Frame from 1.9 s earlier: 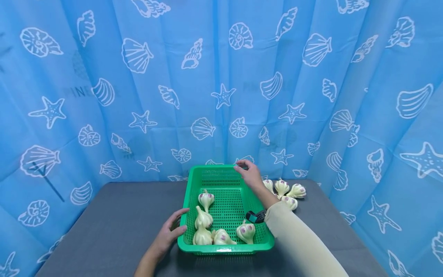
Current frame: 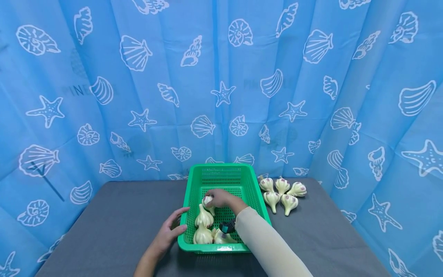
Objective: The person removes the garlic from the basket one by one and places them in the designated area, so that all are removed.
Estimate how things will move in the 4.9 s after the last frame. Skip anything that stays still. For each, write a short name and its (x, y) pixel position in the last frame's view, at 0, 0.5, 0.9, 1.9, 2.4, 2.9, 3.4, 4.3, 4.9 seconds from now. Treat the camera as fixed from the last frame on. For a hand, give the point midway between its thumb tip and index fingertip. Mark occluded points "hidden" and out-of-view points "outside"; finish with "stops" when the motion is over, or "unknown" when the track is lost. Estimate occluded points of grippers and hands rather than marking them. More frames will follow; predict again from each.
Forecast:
white garlic bulb: (209, 203) (214, 203) (217, 201) (226, 196) (236, 195) (247, 193) (265, 182) (292, 180) (305, 184)
right hand: (209, 202) (214, 202) (217, 199) (226, 194) (236, 194) (248, 191) (267, 180) (294, 177) (308, 182)

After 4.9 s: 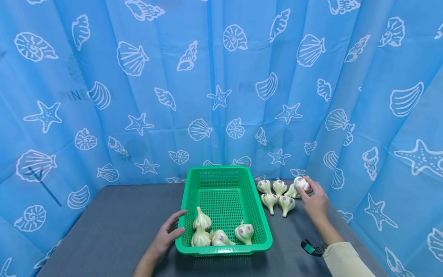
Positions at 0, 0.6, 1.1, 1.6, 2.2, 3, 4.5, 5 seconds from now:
white garlic bulb: (301, 185) (306, 197) (305, 204) stops
right hand: (304, 182) (309, 194) (308, 200) (307, 201) (309, 202) (306, 192) (237, 175) (220, 189)

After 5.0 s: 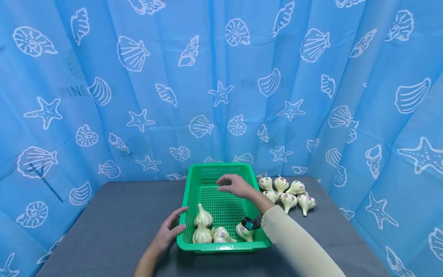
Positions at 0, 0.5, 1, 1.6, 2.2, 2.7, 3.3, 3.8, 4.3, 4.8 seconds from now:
white garlic bulb: (203, 218) (203, 218) (203, 218) (207, 216) (210, 216) (214, 205) (221, 186) (230, 179) (244, 174) (257, 178)
right hand: (221, 187) (207, 199) (201, 203) (205, 215) (210, 217) (214, 204) (222, 184) (233, 175) (248, 170) (263, 174)

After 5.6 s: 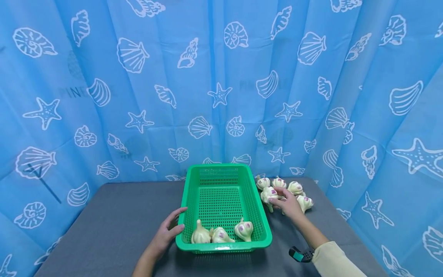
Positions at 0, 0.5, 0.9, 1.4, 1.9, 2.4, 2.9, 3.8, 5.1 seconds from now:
white garlic bulb: (269, 195) (273, 210) (273, 213) stops
right hand: (276, 194) (278, 210) (279, 215) (284, 219) (287, 221) (291, 215) (282, 200) (239, 202) (232, 223)

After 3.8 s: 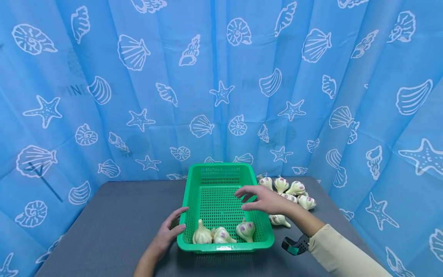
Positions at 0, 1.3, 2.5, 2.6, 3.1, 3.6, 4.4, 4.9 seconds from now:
white garlic bulb: (246, 230) (246, 230) (237, 234) (237, 233) (235, 216) (236, 202) (246, 183) (258, 176)
right hand: (241, 202) (234, 223) (233, 234) (234, 233) (233, 214) (236, 199) (246, 179) (259, 170)

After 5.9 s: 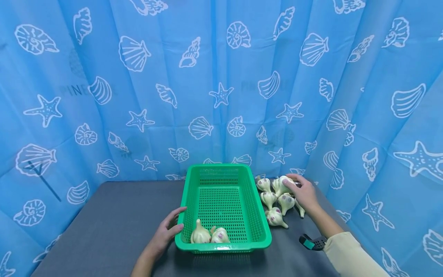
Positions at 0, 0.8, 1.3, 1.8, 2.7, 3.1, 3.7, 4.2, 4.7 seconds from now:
white garlic bulb: (285, 184) (295, 204) (296, 216) stops
right hand: (289, 177) (299, 199) (299, 210) (298, 212) (303, 208) (303, 194) (283, 177) (263, 179) (247, 187)

